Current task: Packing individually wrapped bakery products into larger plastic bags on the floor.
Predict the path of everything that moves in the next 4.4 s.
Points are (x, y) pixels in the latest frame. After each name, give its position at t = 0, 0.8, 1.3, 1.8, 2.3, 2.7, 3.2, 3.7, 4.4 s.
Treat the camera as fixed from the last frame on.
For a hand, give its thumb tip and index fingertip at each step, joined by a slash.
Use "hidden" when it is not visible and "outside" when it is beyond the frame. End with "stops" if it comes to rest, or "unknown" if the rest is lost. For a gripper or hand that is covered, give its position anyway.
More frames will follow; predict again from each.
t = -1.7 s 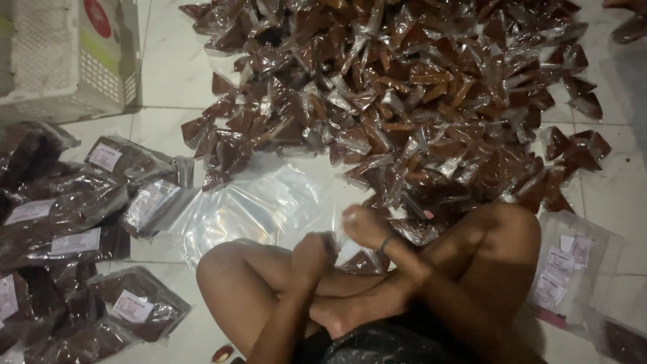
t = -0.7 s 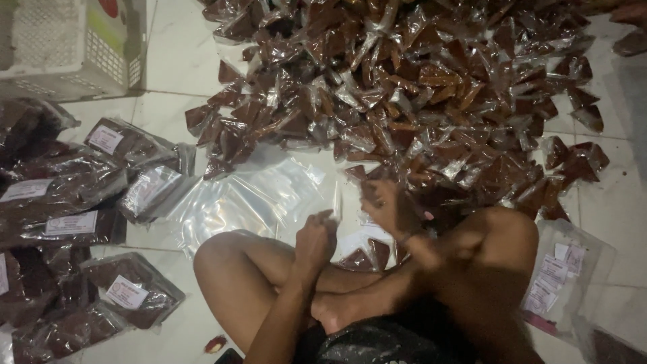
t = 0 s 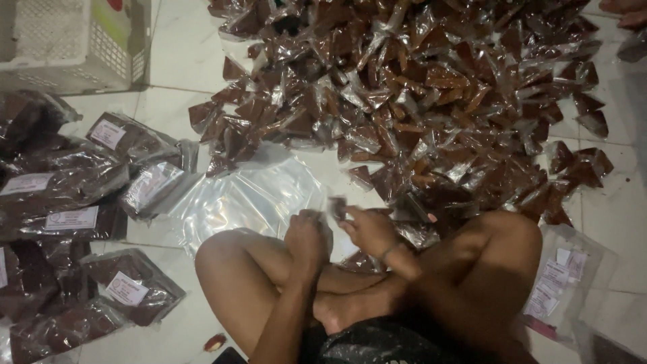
clear plastic packing bag: (321, 197) (323, 196) (326, 195) (328, 197) (327, 197) (327, 195) (331, 200) (330, 205) (332, 205)
wrapped brown cake triangle: (338, 208) (354, 201) (354, 201) (354, 201) (352, 202) (347, 201) (353, 222) (343, 212) (328, 199)
wrapped brown cake triangle: hidden (377, 131) (387, 149) (405, 193) (366, 191) (349, 194) (355, 217) (347, 208) (336, 196)
left hand: (320, 224)/(321, 217) (330, 225)/(335, 214) (330, 228)/(336, 211) (332, 231)/(340, 210) (332, 227)/(344, 213) (331, 229)/(342, 216) (332, 230)/(340, 209) (342, 232)/(350, 209) (335, 241)/(343, 216)
right hand: (343, 224)/(343, 212) (365, 155)/(367, 131) (392, 159)/(387, 154) (390, 189)/(392, 189) (363, 198)/(368, 185) (341, 205)/(340, 186) (352, 231)/(354, 200) (348, 218)/(356, 202) (356, 173)/(357, 159)

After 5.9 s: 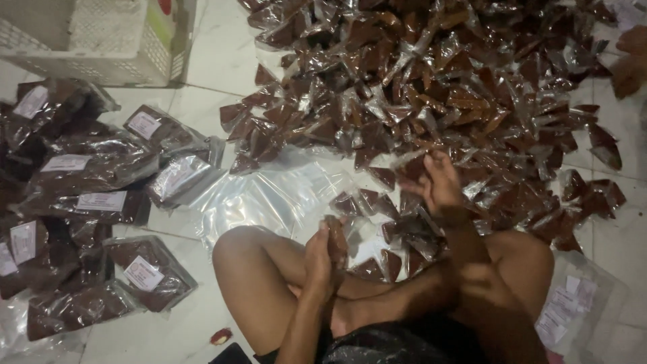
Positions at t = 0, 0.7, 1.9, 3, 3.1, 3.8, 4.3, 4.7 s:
clear plastic packing bag: (349, 214) (349, 214) (340, 217) (341, 206) (344, 209) (328, 195) (334, 194) (334, 194)
wrapped brown cake triangle: (337, 237) (362, 237) (357, 240) (345, 212) (349, 214) hidden hidden hidden
wrapped brown cake triangle: (410, 168) (372, 226) (361, 239) (350, 212) (353, 215) hidden hidden hidden
wrapped brown cake triangle: (383, 177) (383, 177) (383, 177) (383, 177) (383, 177) (383, 177) (376, 167) (322, 174)
left hand: (321, 219)/(345, 228) (350, 224)/(364, 207) (342, 248)/(317, 219) (355, 229)/(350, 206) (355, 230)/(354, 212) (352, 219)/(341, 206) (355, 194)/(348, 176) (336, 186)/(330, 171)
right hand: (420, 157)/(423, 148) (369, 247)/(372, 222) (353, 248)/(354, 227) (352, 236)/(359, 209) (354, 233)/(361, 212) (359, 226)/(362, 207) (375, 185)/(379, 173) (353, 155)/(360, 156)

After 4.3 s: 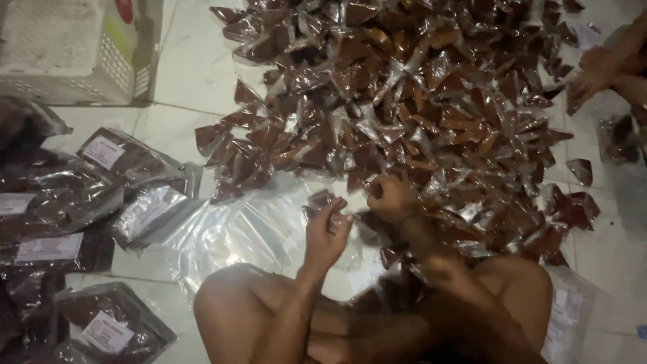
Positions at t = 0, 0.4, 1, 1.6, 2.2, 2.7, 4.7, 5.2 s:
clear plastic packing bag: (326, 214) (326, 214) (326, 214) (333, 224) (324, 220) (332, 226) (342, 228) (342, 228)
wrapped brown cake triangle: (372, 189) (322, 203) (366, 228) (365, 221) (368, 261) hidden hidden hidden
wrapped brown cake triangle: hidden (361, 162) (383, 230) (363, 222) (368, 252) hidden hidden hidden
left hand: (351, 218)/(342, 199) (330, 209)/(321, 193) (362, 237)/(358, 208) (347, 262)/(338, 236) (327, 265)/(330, 242) (356, 262)/(370, 236) unknown
right hand: (366, 204)/(369, 191) (344, 175)/(351, 175) (384, 232)/(383, 207) (364, 204)/(361, 202) (368, 261)/(370, 239) (359, 246)/(357, 240) (468, 270)/(471, 268) (444, 254)/(445, 253)

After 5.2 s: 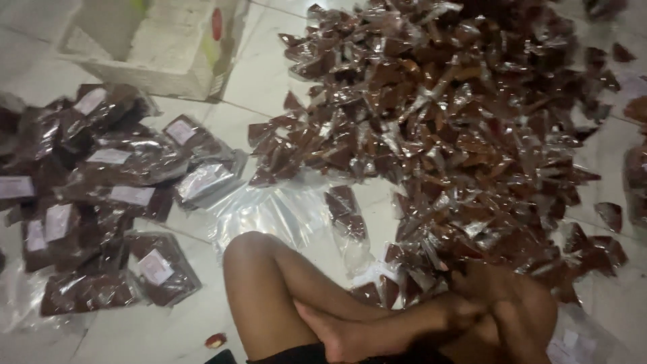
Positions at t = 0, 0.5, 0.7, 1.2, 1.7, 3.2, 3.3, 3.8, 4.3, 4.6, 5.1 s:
wrapped brown cake triangle: hidden (452, 188) (436, 185) (365, 271) (353, 280) hidden hidden (344, 270) (361, 257) (365, 262) (378, 258)
wrapped brown cake triangle: hidden hidden hidden hidden (419, 214) (405, 232) (387, 243) (347, 264) (364, 251) (369, 255) (380, 255)
wrapped brown cake triangle: hidden hidden hidden hidden hidden hidden hidden (405, 214) (405, 231) (379, 254) (384, 257)
right hand: (459, 275)/(463, 277) (451, 200)/(461, 191) (435, 192)/(446, 180) (392, 246)/(389, 243) (409, 217)/(416, 213) (392, 260)/(387, 244) (388, 266)/(379, 244) (398, 222)/(401, 209) (407, 253)/(409, 224) (389, 275)/(388, 244) (395, 260)/(394, 235)

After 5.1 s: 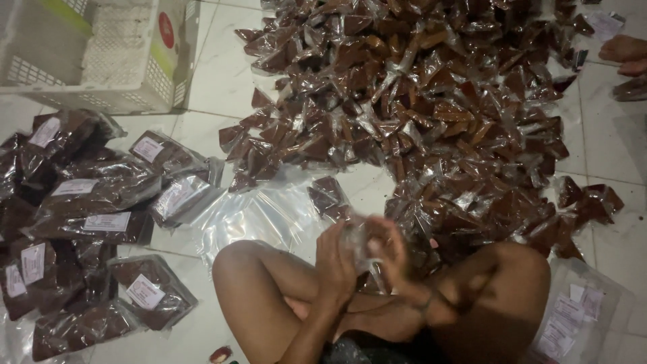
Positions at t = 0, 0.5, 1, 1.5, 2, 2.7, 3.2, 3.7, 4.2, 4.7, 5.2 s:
clear plastic packing bag: (331, 204) (331, 204) (327, 211) (323, 213) (312, 213) (321, 203) (313, 208) (318, 209) (329, 206) (328, 202) (331, 210)
wrapped brown cake triangle: (356, 245) (365, 255) (358, 246) (345, 242) (330, 225) hidden hidden hidden hidden hidden hidden
wrapped brown cake triangle: (358, 242) (369, 252) (360, 244) (347, 241) hidden hidden hidden hidden hidden hidden hidden
wrapped brown cake triangle: (362, 243) (375, 250) (363, 246) (350, 243) hidden hidden hidden hidden hidden hidden hidden
left hand: (351, 246)/(346, 222) (349, 265)/(349, 247) (354, 263)/(351, 236) (336, 253)/(311, 233) (334, 256)/(320, 230) (336, 246)/(337, 237) (344, 254)/(347, 250) (348, 246)/(347, 247) (358, 247)/(351, 241) (350, 234)/(347, 237) (352, 233)/(349, 238)
right hand: (373, 245)/(368, 219) (373, 263)/(381, 232) (354, 257)/(362, 238) (342, 251)/(351, 237) (322, 236)/(324, 233) (344, 247)/(343, 233) (344, 234)/(339, 220) (347, 233)/(343, 214) (355, 242)/(361, 214) (374, 249)/(363, 241) (390, 277)/(395, 269)

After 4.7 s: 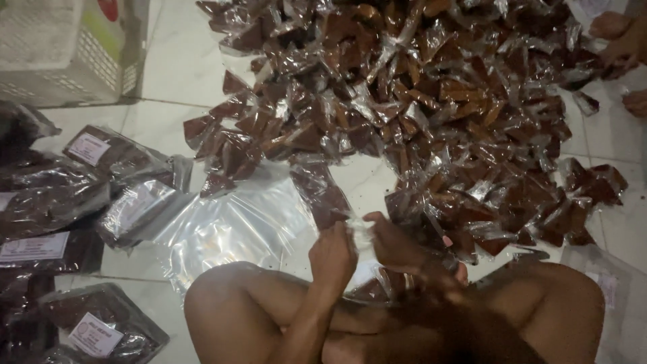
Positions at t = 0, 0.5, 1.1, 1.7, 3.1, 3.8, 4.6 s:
clear plastic packing bag: (323, 196) (328, 205) (326, 204) (329, 205) (323, 208) (328, 214) (331, 212)
white paper label: hidden hidden hidden (386, 251) (363, 246) (335, 225) (342, 223)
left hand: (349, 231)/(345, 234) (353, 230)/(347, 236) (351, 243)/(347, 235) (375, 250)/(375, 263) (365, 261)/(364, 255) (379, 278)/(377, 279) (327, 210)/(326, 199)
right hand: (376, 245)/(362, 237) (394, 273)/(398, 264) (366, 260)/(375, 260) (393, 257)/(392, 253) (369, 251)/(368, 252) (340, 224)/(355, 218) (342, 224)/(353, 230)

